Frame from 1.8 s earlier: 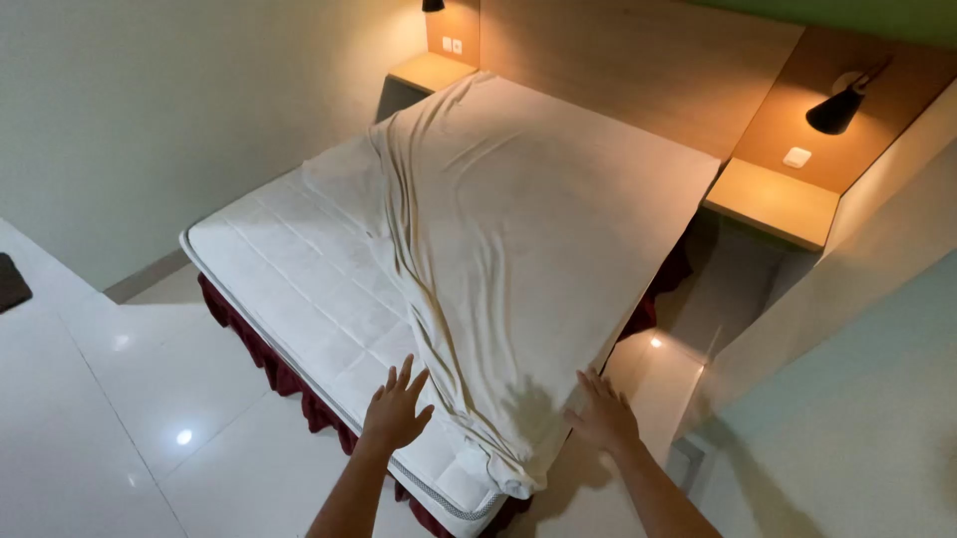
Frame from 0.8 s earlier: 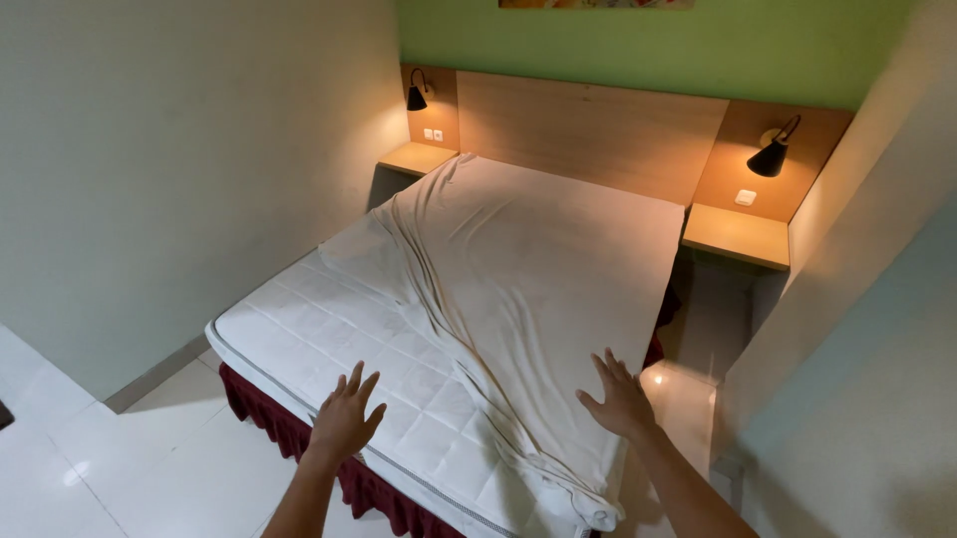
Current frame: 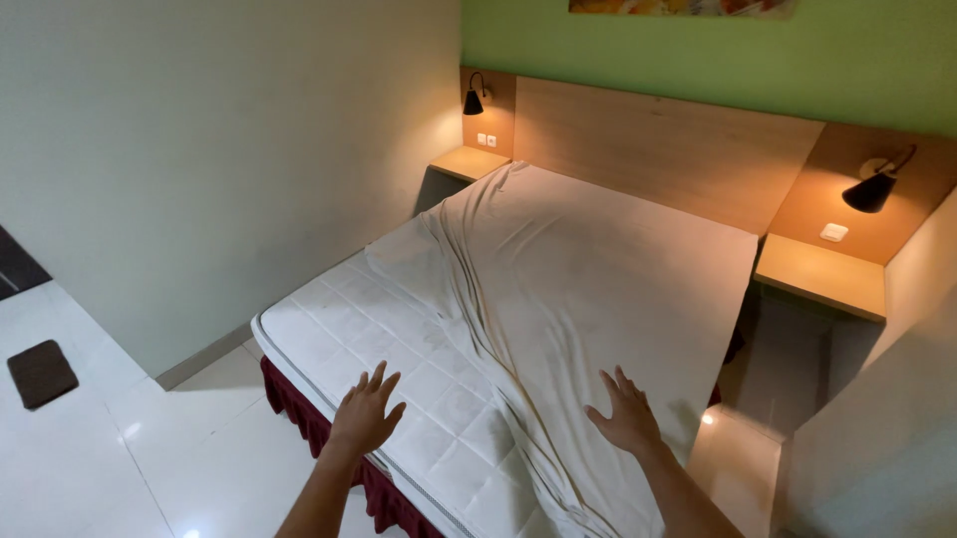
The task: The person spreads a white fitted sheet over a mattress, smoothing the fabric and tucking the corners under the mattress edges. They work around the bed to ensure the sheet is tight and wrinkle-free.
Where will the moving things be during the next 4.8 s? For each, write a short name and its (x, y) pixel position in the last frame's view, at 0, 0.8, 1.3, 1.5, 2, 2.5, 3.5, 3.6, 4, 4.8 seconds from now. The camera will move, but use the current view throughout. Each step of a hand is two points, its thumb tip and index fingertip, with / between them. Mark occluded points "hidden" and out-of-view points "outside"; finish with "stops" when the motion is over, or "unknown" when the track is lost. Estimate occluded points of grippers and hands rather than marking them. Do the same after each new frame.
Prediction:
left hand: (402, 405)/(396, 373) (406, 352)/(396, 328) (344, 331)/(341, 309) (332, 323)/(330, 302) (325, 286)/(324, 268) (320, 261)/(321, 247) (329, 239)/(338, 226) (329, 238)/(339, 225) (330, 227)/(340, 216) (340, 231)/(355, 223)
right hand: (587, 409)/(604, 370) (547, 369)/(544, 334) (486, 344)/(485, 316) (471, 336)/(472, 309) (463, 302)/(466, 277) (448, 286)/(459, 264) (417, 276)/(436, 262) (415, 275)/(435, 262) (396, 272)/(414, 259) (362, 281)/(382, 272)

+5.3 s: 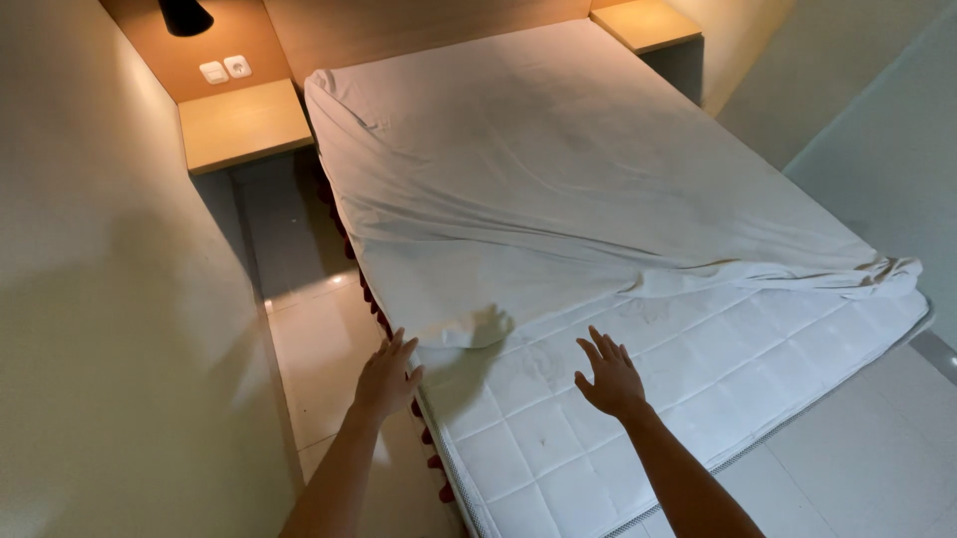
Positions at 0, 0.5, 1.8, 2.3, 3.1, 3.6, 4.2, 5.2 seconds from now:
white fitted sheet: (546, 179) (546, 179) (546, 179) (498, 255) (492, 266) (490, 270) (493, 265) (497, 265)
left hand: (421, 368)/(412, 338) (429, 370)/(428, 345) (441, 286)/(440, 276) (461, 327)/(463, 292) (456, 314)/(458, 304) (426, 342)/(431, 332) (431, 351)/(430, 320) (436, 321)/(447, 311)
right hand: (577, 374)/(581, 338) (543, 374)/(548, 345) (484, 295)/(491, 274) (478, 333)/(475, 296) (482, 327)/(471, 302) (456, 360)/(446, 333) (453, 354)/(442, 330) (462, 333)/(454, 308)

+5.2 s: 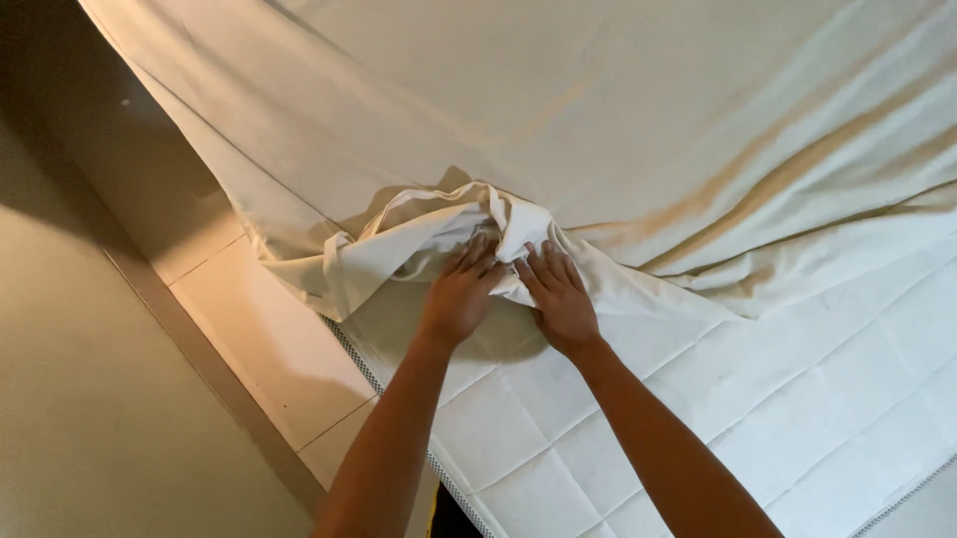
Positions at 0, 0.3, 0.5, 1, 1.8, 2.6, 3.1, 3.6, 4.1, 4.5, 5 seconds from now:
white fitted sheet: (546, 134) (554, 145) (553, 151) (571, 167) (585, 223) (564, 235) (580, 241) (647, 221) (701, 210) (703, 180) (638, 180)
left hand: (483, 285)/(503, 263) (488, 318)/(507, 288) (504, 355)/(519, 321) (547, 455)/(556, 426) (605, 465)/(590, 430) (607, 483)/(586, 444) (597, 469)/(588, 427) outside/(615, 509) outside (466, 494)/(446, 445) (444, 375)/(430, 330)
right hand: (536, 303)/(519, 257) (549, 322)/(528, 280) (559, 343)/(534, 306) (595, 449)/(572, 415) (617, 460)/(609, 415) (607, 472)/(603, 429) (617, 459)/(605, 418) outside/(636, 496) outside (571, 484)/(583, 421) (534, 360)/(517, 320)

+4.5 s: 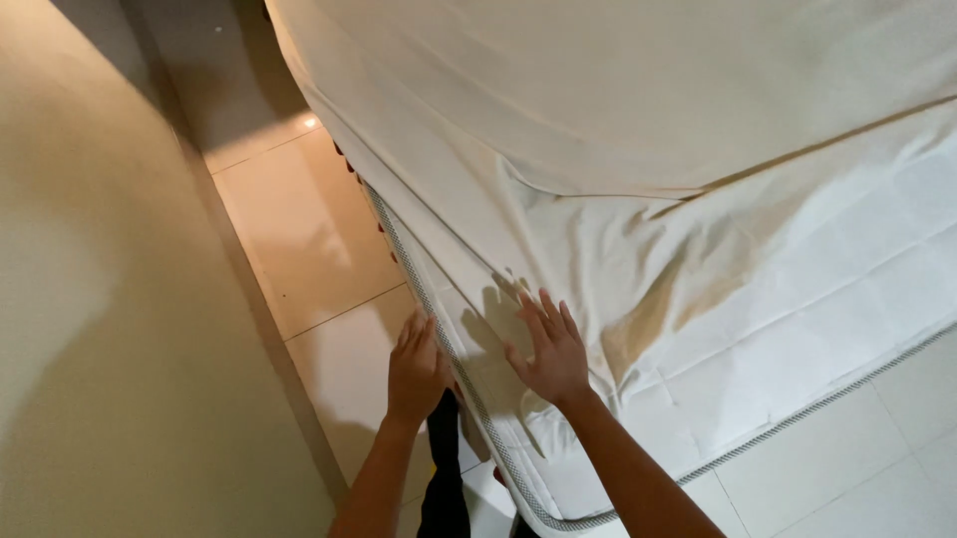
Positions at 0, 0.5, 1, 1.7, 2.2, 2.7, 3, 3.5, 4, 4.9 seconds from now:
white fitted sheet: (606, 142) (580, 149) (571, 142) (570, 132) (556, 153) (552, 160) (543, 161) (533, 154) (576, 163) (564, 186)
left hand: (439, 350)/(429, 315) (434, 276)/(428, 244) (451, 235)/(448, 203) (458, 219)/(462, 209) (429, 265)/(432, 251) (427, 241)/(429, 207) (431, 240)/(441, 196) (370, 287)/(376, 260) (448, 320)/(430, 288) (540, 339)/(523, 290)
right hand: (508, 344)/(520, 303) (501, 278)/(490, 245) (562, 194)/(569, 167) (509, 239)/(499, 204) (467, 289)/(465, 257) (486, 249)/(492, 216) (480, 273)/(468, 241) (418, 321)/(406, 299) (480, 336)/(481, 291) (555, 349)/(557, 288)

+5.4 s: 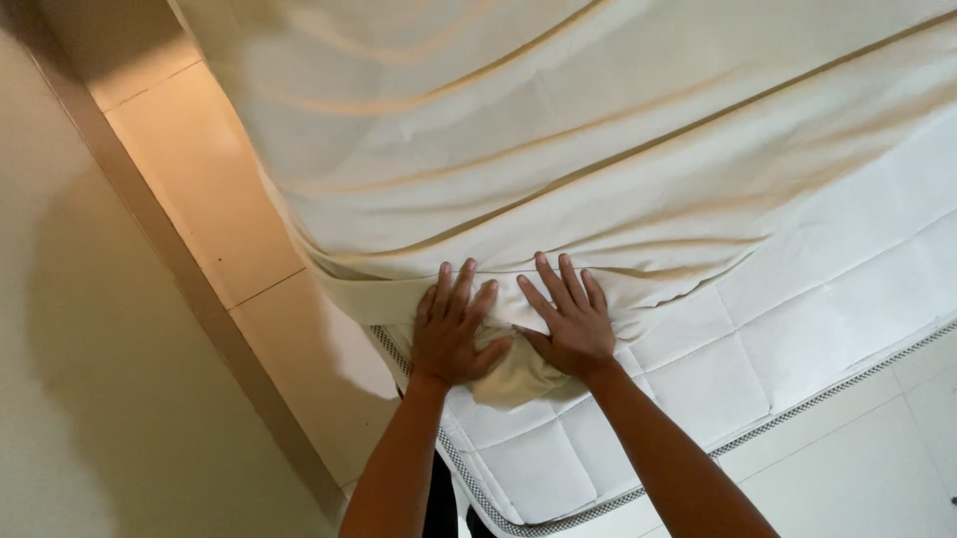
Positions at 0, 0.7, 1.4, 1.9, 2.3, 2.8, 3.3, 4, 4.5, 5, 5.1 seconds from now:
white fitted sheet: (523, 134) (520, 122) (520, 131) (541, 122) (555, 98) (643, 36) (834, 34) (889, 83) (866, 56) (903, 118) (906, 154)
left hand: (512, 335)/(492, 281) (506, 331)/(489, 283) (502, 324)/(480, 281) (499, 322)/(475, 278) (510, 317)/(485, 284) (518, 335)/(504, 311) (522, 384)/(505, 374) (553, 428)/(534, 413) (576, 446)/(545, 398) (590, 461)/(556, 390) (615, 483)/(580, 388)
right hand: (517, 329)/(521, 277) (514, 327)/(519, 276) (512, 320)/(526, 267) (516, 314)/(532, 275) (535, 311)/(545, 261) (564, 309)/(561, 269) (589, 370)/(587, 332) (624, 394)/(637, 343) (622, 342)/(616, 303) (632, 407)/(629, 371) (635, 425)/(630, 383)

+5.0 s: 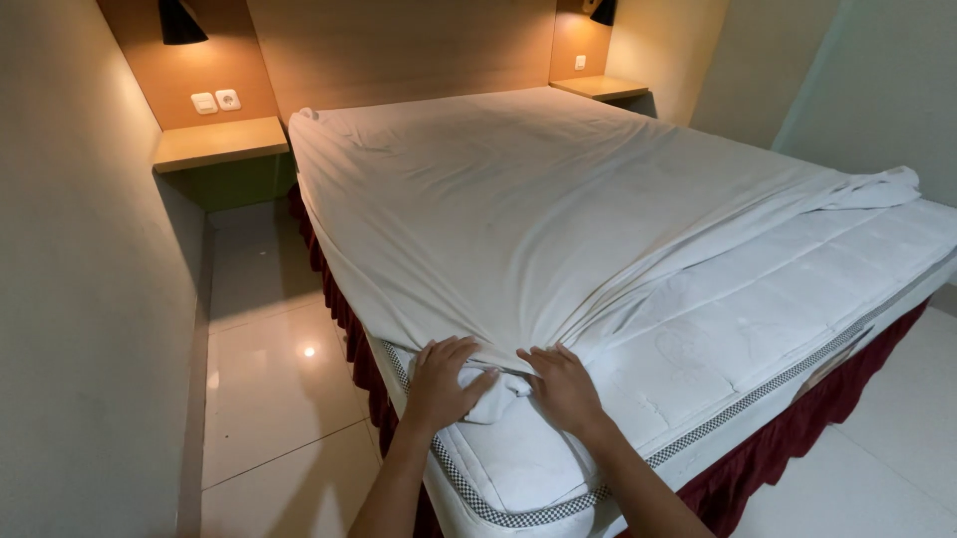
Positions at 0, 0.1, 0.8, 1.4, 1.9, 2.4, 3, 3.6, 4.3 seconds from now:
white fitted sheet: (523, 202) (525, 206) (521, 207) (523, 210) (523, 217) (516, 222) (526, 217) (531, 227) (539, 224)
left hand: (495, 375)/(478, 346) (512, 392)/(487, 340) (551, 376)/(551, 345) (545, 389)/(563, 354) (551, 397)/(563, 369) (573, 377)/(603, 344) (509, 350)/(514, 340) (527, 412)/(533, 398) (472, 373)/(477, 353)
right hand: (528, 378)/(519, 351) (527, 380)/(518, 351) (568, 372)/(581, 316) (576, 347)/(581, 312) (615, 400)/(611, 360) (592, 396)/(603, 346) (616, 386)/(603, 349) (610, 392)/(593, 345) (550, 416)/(520, 376)

